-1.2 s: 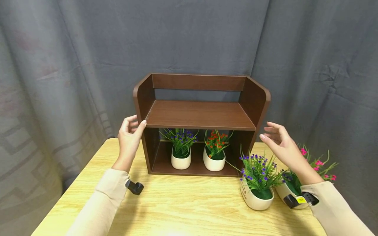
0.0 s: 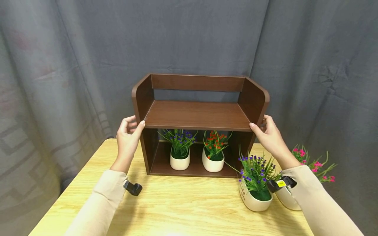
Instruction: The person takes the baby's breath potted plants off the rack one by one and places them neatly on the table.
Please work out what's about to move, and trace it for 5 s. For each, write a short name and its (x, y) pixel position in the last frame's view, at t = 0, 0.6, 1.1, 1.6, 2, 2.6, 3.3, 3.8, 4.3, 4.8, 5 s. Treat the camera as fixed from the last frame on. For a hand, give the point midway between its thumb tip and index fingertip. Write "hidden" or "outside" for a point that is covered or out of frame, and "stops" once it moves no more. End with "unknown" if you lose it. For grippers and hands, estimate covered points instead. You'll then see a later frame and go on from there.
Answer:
left hand: (140, 120) (140, 119) (139, 121) (139, 127) (154, 138) (172, 148) (195, 165) (203, 163) (208, 160) (212, 155) (212, 154)

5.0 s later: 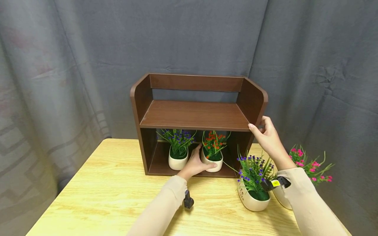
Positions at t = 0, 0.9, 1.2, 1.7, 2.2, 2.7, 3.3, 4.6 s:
orange-flowered plant in white pot: (213, 153) (213, 154) (213, 154) (212, 154) (210, 156) (210, 158) (211, 163) (213, 176)
left hand: (211, 154) (217, 155) (217, 155) (215, 155) (213, 157) (215, 161) (217, 166) (215, 178)

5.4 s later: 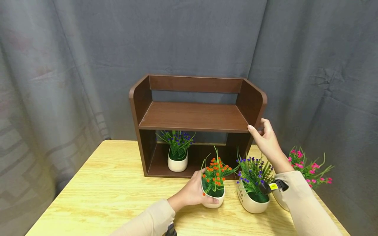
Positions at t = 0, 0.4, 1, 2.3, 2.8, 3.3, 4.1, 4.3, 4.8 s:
left hand: (215, 186) (217, 187) (214, 185) (186, 170) (175, 159) (173, 155) (178, 153) stops

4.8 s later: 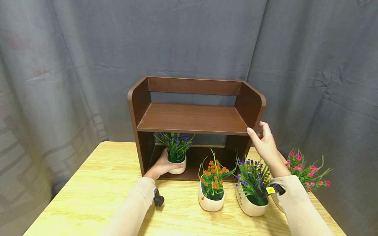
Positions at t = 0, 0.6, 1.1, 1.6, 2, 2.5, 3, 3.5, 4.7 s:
purple-flowered plant in white pot: (177, 155) (177, 155) (176, 156) (175, 158) (174, 161) (173, 166) (171, 170) (167, 178) (165, 183)
left hand: (178, 156) (177, 156) (177, 158) (177, 159) (175, 163) (174, 169) (170, 175) (168, 182) (163, 189)

